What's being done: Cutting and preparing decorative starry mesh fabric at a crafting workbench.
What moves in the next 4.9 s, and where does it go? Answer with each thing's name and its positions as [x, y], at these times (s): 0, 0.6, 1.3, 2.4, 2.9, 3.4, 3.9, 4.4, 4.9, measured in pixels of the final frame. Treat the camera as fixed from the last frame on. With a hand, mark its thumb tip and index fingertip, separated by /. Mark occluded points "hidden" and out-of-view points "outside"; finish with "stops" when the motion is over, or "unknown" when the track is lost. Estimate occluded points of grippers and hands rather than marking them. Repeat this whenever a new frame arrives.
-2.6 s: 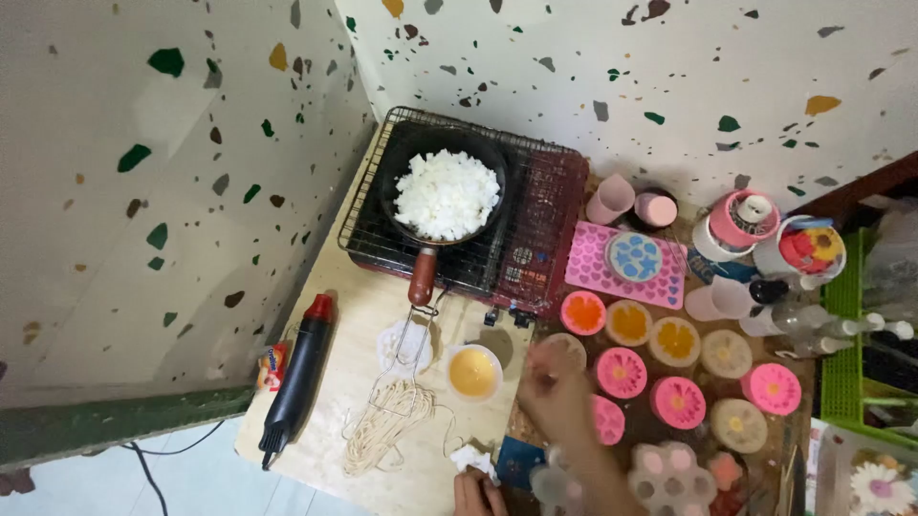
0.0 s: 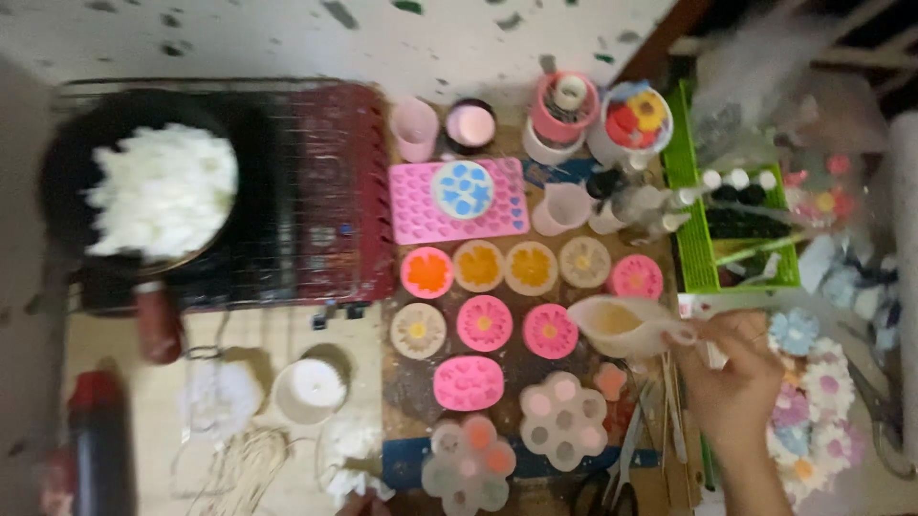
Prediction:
clear plastic pouring cup with yellow wax: [620, 325] [295, 410] [309, 405] hidden [217, 372] stops
roll of white starry mesh fabric: hidden hidden hidden outside [841, 239] [879, 296] outside outside outside
left hand: [377, 495]/[375, 494] [375, 485]/[368, 480] [369, 500]/[363, 496] [884, 495]/outside outside/[884, 457] outside outside outside outside
right hand: [673, 330]/[686, 322] [343, 403]/[347, 393] [353, 408]/[356, 389] outside [858, 395]/[898, 351] [892, 454]/[904, 392] outside outside unknown

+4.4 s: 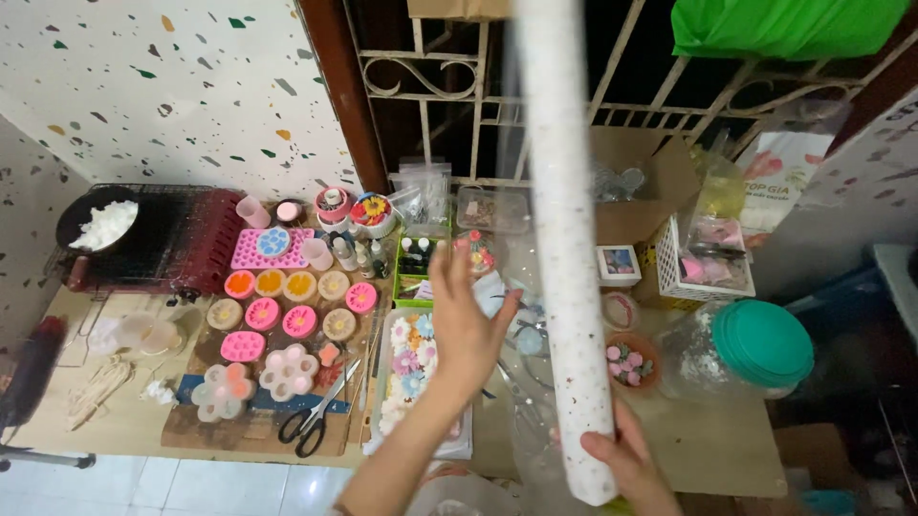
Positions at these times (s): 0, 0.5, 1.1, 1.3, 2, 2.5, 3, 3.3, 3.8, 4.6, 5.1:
roll of white starry mesh fabric: [565, 244] [565, 238] [471, 306] [454, 304] [347, 321] [287, 339] [297, 332] [309, 329] [337, 321] [459, 270] [529, 266]
small cut piece of sheer mesh: hidden hidden hidden hidden hidden [523, 299] [523, 299] [521, 299] [534, 269] [513, 343] [582, 319]
left hand: [504, 285]/[477, 249] [538, 312]/[513, 267] [497, 346]/[488, 305] [486, 376]/[478, 327] [384, 373]/[370, 337] [334, 417]/[314, 393] [343, 396]/[326, 385] [355, 389]/[335, 374] [375, 377]/[364, 353] [462, 371]/[477, 329] [467, 376]/[514, 329]
right hand: [593, 434]/[583, 379] [818, 349]/[698, 245] [576, 318]/[568, 314] [559, 402]/[564, 365] [529, 378]/[527, 373] [490, 308]/[503, 293] [485, 343]/[486, 316] [497, 322]/[495, 323] [538, 271]/[537, 268] [488, 374]/[480, 324] [540, 316]/[530, 286]

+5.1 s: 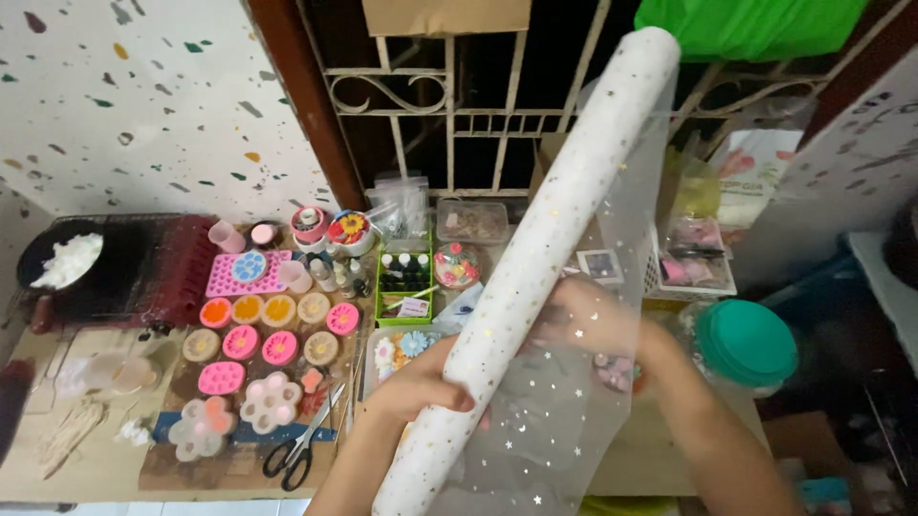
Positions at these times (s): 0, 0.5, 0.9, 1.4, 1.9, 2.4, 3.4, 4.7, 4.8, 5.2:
roll of white starry mesh fabric: [516, 287] [457, 224] [507, 219] [470, 240] [464, 248] [463, 254] [473, 305] [476, 304] [469, 305] [476, 321]
small cut piece of sheer mesh: [574, 337] [742, 352] [506, 407] [546, 373] [551, 380] [553, 386] hidden hidden hidden hidden
left hand: [461, 409]/[506, 353] [477, 310]/[465, 263] [529, 310]/[516, 263] [489, 334]/[506, 279] [488, 340]/[498, 270] [485, 344]/[497, 272] [478, 324]/[479, 274] [499, 327]/[471, 273] [495, 329]/[468, 279] [495, 343]/[460, 305]
right hand: [532, 337]/[519, 306] [826, 327]/[827, 311] [617, 304]/[612, 293] [614, 317]/[621, 312] [611, 323]/[623, 317] [616, 328]/[639, 339] [701, 257]/[699, 235] [635, 374]/[637, 348] [642, 372]/[643, 346] [593, 386]/[595, 369]

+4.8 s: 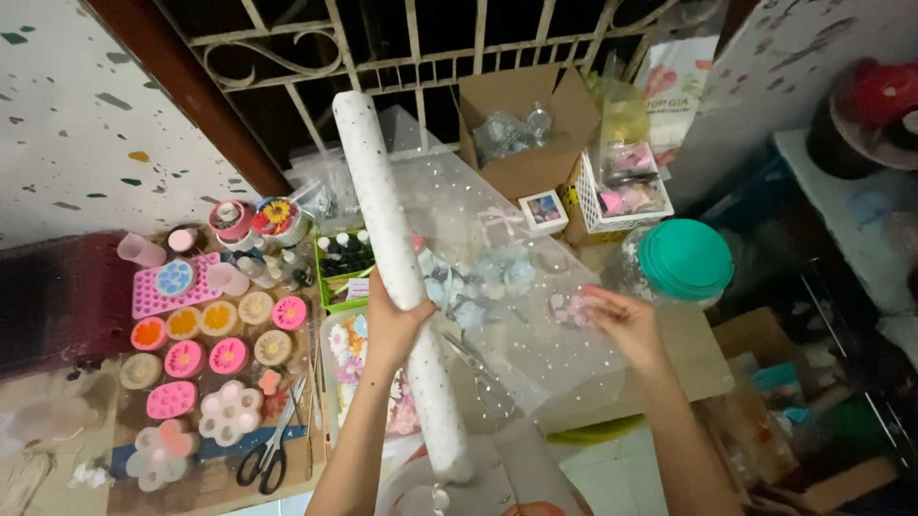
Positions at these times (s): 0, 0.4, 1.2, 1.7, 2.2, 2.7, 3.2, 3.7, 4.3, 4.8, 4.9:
roll of white starry mesh fabric: [402, 284] [422, 295] [441, 294] [437, 293] [432, 295] [430, 291] [435, 296] [440, 292] stops
left hand: [432, 304]/[396, 257] [445, 314]/[403, 282] [478, 359]/[487, 340] [468, 366]/[469, 360] [457, 365]/[452, 356] [454, 366]/[455, 333] [456, 361]/[452, 327] [482, 359]/[465, 346] [478, 381]/[477, 344] [483, 386]/[477, 343] [483, 389]/[477, 343]
right hand: [590, 314]/[587, 288] [551, 333]/[552, 316] [547, 336]/[549, 317] [553, 344]/[550, 316] [553, 357]/[548, 317] [557, 360]/[552, 317] [556, 357]/[552, 317] [562, 362]/[552, 329] [571, 377]/[560, 333] [564, 381]/[553, 351] [567, 380]/[557, 351]

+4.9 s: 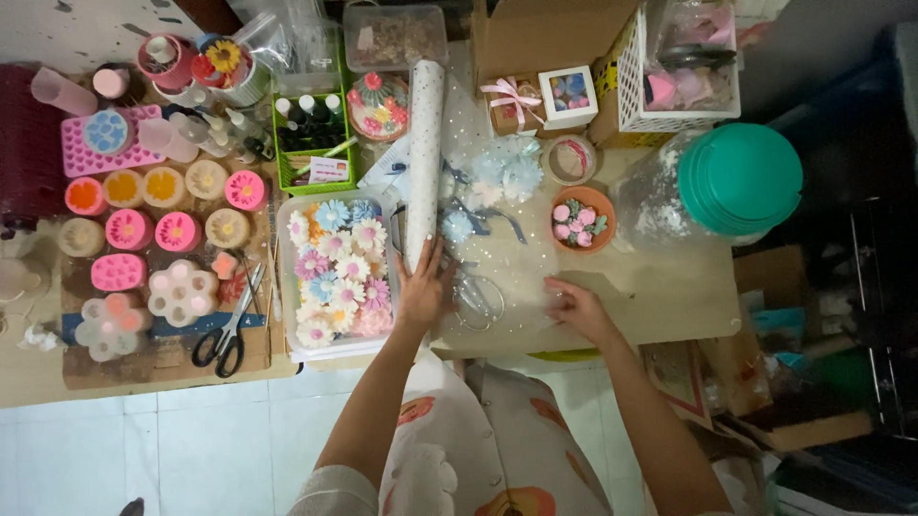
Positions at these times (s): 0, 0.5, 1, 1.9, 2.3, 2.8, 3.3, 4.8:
left hand: [455, 312]/[456, 261] [443, 290]/[456, 258] [454, 291]/[465, 254] [444, 272]/[453, 263] stops
right hand: [548, 313]/[544, 281] [552, 316]/[548, 281] [544, 316]/[543, 285] [528, 323]/[552, 321] [551, 317]/[565, 317] [544, 312]/[533, 286] [543, 320]/[543, 292] [543, 326]/[547, 273]

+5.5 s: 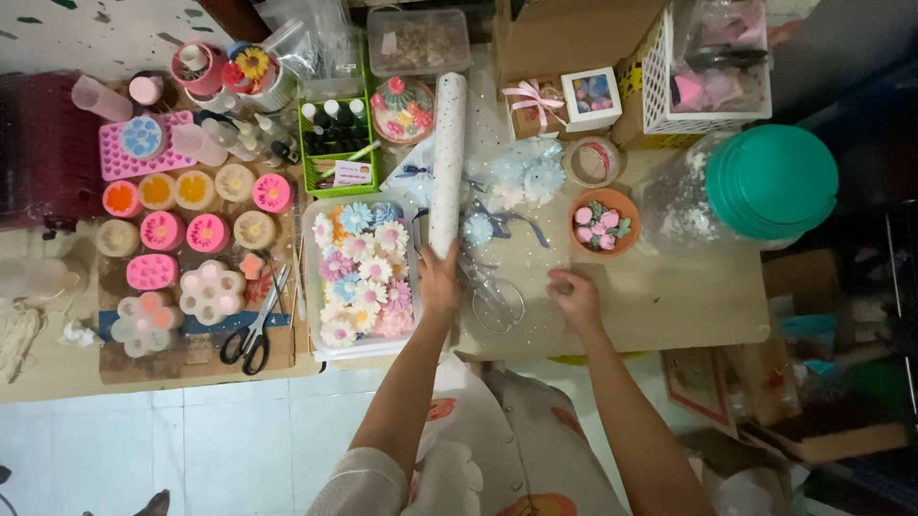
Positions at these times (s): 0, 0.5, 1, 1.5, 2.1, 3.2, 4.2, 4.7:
roll of white starry mesh fabric: [445, 208] [431, 144] [468, 108] [471, 101] [504, 120] [391, 178] [64, 192] [169, 106]
left hand: [449, 281]/[457, 239] [471, 270]/[455, 204] [506, 180]/[498, 56] [509, 175]/[507, 32] [571, 205]/outside [469, 188]/outside unknown
right hand: [549, 287]/[550, 274] [601, 273]/[606, 248] [759, 169]/[780, 137] [789, 175]/[813, 135] outside [836, 201]/[840, 187] [669, 98]/[499, 55] [723, 82]/outside

